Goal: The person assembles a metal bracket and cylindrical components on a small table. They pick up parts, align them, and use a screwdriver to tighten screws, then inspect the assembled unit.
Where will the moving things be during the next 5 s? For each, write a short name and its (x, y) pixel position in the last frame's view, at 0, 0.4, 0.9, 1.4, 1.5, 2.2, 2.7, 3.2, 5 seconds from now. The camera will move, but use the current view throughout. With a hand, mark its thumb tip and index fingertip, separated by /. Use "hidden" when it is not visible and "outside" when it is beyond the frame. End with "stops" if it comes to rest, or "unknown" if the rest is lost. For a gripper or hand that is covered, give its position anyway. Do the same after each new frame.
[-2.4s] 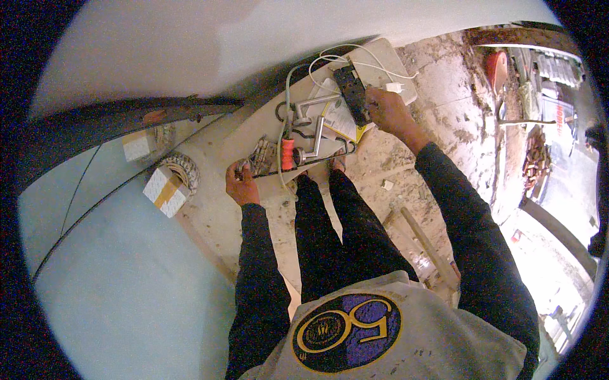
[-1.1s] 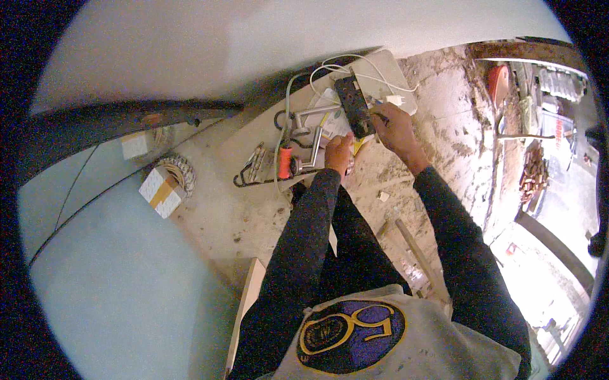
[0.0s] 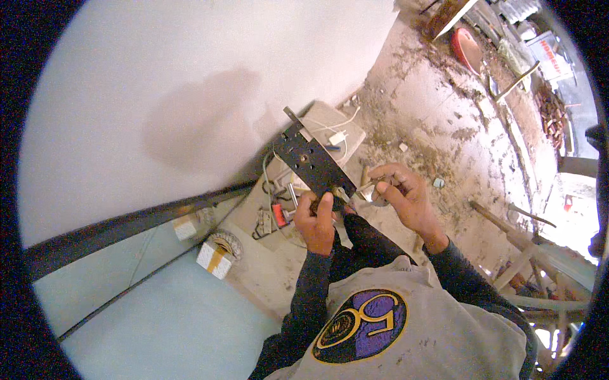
black mortise lock body: (312, 162) (322, 177) (356, 190) (384, 204) (379, 204) (346, 214) (282, 240) (252, 232) (256, 227)
left hand: (327, 194)/(325, 196) (341, 220)/(332, 222) (358, 223)/(349, 223) (374, 230)/(365, 230) (372, 229)/(363, 228) (345, 240)/(336, 234) (280, 236)/(282, 236) (250, 233)/(250, 232) (256, 229)/(254, 225)
right hand: (380, 186)/(376, 184) (409, 225)/(406, 221) (418, 240)/(419, 236) (413, 233)/(419, 222) (409, 230)/(414, 217) (354, 214)/(346, 216) (282, 243)/(282, 243) (268, 224)/(266, 218) (256, 226)/(263, 223)

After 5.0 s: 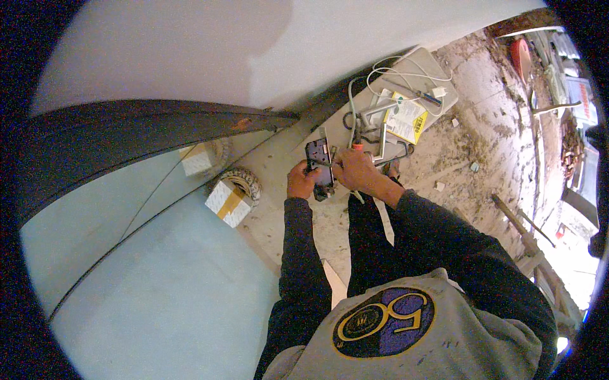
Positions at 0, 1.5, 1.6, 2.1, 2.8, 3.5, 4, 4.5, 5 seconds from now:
black mortise lock body: (320, 168) (321, 159) (321, 158) (319, 155) stops
left hand: (319, 170)/(314, 165) (318, 157)/(316, 155) (318, 156)/(313, 153) (316, 144)/(305, 141) (345, 150)/(338, 145) (346, 164)/(336, 154) (335, 170)/(329, 162) (378, 182)/(372, 177) (366, 176)/(352, 172)
right hand: (333, 166)/(341, 164) (340, 174)/(339, 175) (340, 173)/(338, 174) (367, 165)/(365, 166) (360, 149)/(367, 144) (363, 149)/(367, 142) (410, 159)/(410, 154) (426, 104)/(424, 94) (427, 90)/(422, 78)

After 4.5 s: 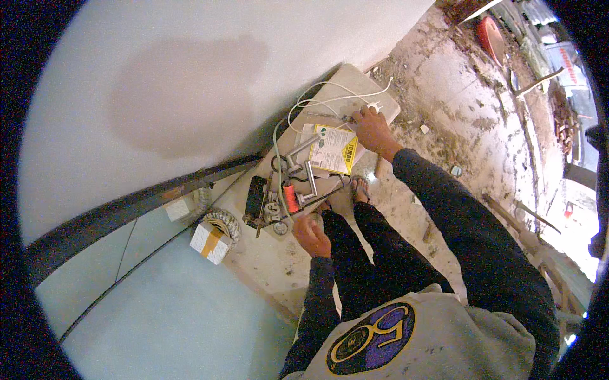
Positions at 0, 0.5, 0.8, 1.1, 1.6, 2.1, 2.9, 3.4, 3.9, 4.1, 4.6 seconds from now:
silver lever door handle: (296, 152) (296, 152) (296, 152) (296, 152) (298, 152) (315, 152) (446, 169) (480, 187) (476, 196) (465, 203) (453, 202)
left hand: (313, 220)/(308, 215) (306, 214)/(292, 211) (306, 204)/(285, 195) (296, 175)/(283, 163) (297, 172)/(293, 165) (305, 162)/(304, 161) (430, 186)/(423, 174) (463, 201)/(460, 191) (451, 205)/(447, 195) (444, 207)/(442, 197) (435, 213)/(433, 201)
right hand: (359, 126)/(356, 115) (360, 110)/(353, 98) (358, 105)/(351, 94) (358, 112)/(357, 105) (373, 144)/(371, 137) (361, 158)/(356, 154) (450, 201)/(453, 165) (469, 213)/(475, 179) (475, 224)/(482, 188) (469, 226)/(476, 190) (478, 205)/(470, 180)

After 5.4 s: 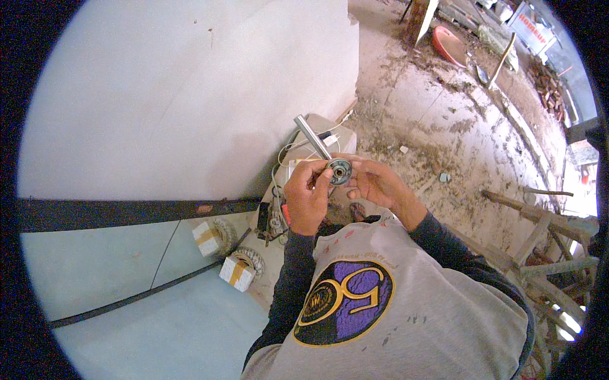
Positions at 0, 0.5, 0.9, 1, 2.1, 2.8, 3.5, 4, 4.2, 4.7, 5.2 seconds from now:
silver lever door handle: (328, 159) (323, 153) (323, 154) (321, 152) (335, 207) (324, 222) (294, 228) (296, 238) (297, 250) (291, 242) (285, 241)
left hand: (328, 170)/(325, 165) (333, 168)/(327, 162) (330, 169)/(323, 162) (325, 167)/(319, 162) (329, 211)/(342, 211) (316, 208)/(324, 215) (280, 220)/(290, 220) (287, 229)/(293, 228) (285, 242)/(294, 244) (279, 235)/(288, 238) (271, 233)/(281, 235)
right hand: (356, 160)/(334, 157) (351, 159)/(333, 150) (348, 159)/(331, 150) (347, 160)/(330, 149) (355, 202)/(348, 203) (350, 212)/(351, 208) (310, 192)/(314, 194) (328, 179)/(327, 177) (325, 147)/(325, 145) (321, 141)/(317, 135) (317, 148)/(316, 142)

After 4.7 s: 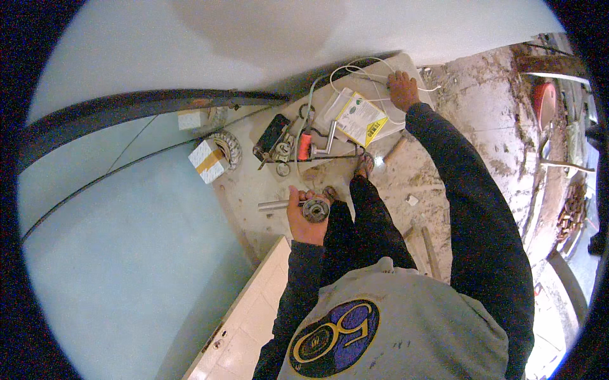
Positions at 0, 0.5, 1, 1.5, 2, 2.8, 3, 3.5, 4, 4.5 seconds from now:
silver lever door handle: (300, 206) (293, 203) (272, 212) (266, 226) (261, 226) (236, 177) (252, 174) (319, 226) (348, 297) (348, 314)
orange-handled screwdriver: (305, 142) (305, 142) (305, 142) (305, 142) (305, 142) (314, 134) (322, 139) (354, 258) (337, 325) (330, 335)
left hand: (289, 188)/(299, 199) (281, 183)/(293, 193) (265, 190)/(274, 202) (258, 207)/(266, 218) (249, 207)/(257, 218) (240, 159)/(243, 165) (257, 157)/(260, 160) (335, 216)/(336, 222) (360, 294)/(358, 300) (366, 313)/(361, 318)
right hand: (392, 87)/(391, 77) (390, 100)/(394, 92) (405, 108)/(407, 98) (396, 88)/(400, 77) (314, 129)/(319, 125) (326, 123)/(330, 121) (339, 137)/(339, 135) (370, 252)/(359, 237) (350, 322)/(344, 314) (352, 333)/(341, 327)

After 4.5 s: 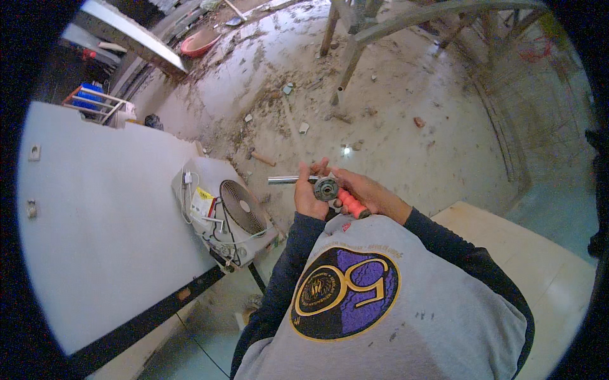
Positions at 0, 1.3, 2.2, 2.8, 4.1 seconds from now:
silver lever door handle: (311, 184) (281, 146) (290, 150) (287, 165) (295, 181)
orange-handled screwdriver: (347, 199) (285, 177) (259, 207) (256, 187) (260, 196)
left hand: (301, 163)/(317, 165) (284, 173)/(289, 181) (273, 221)/(261, 209) (258, 210)/(253, 189) (244, 216)/(249, 199)
right hand: (335, 170)/(331, 189) (290, 146)/(283, 154) (294, 134)/(290, 147) (288, 151)/(287, 161) (289, 174)/(291, 180)

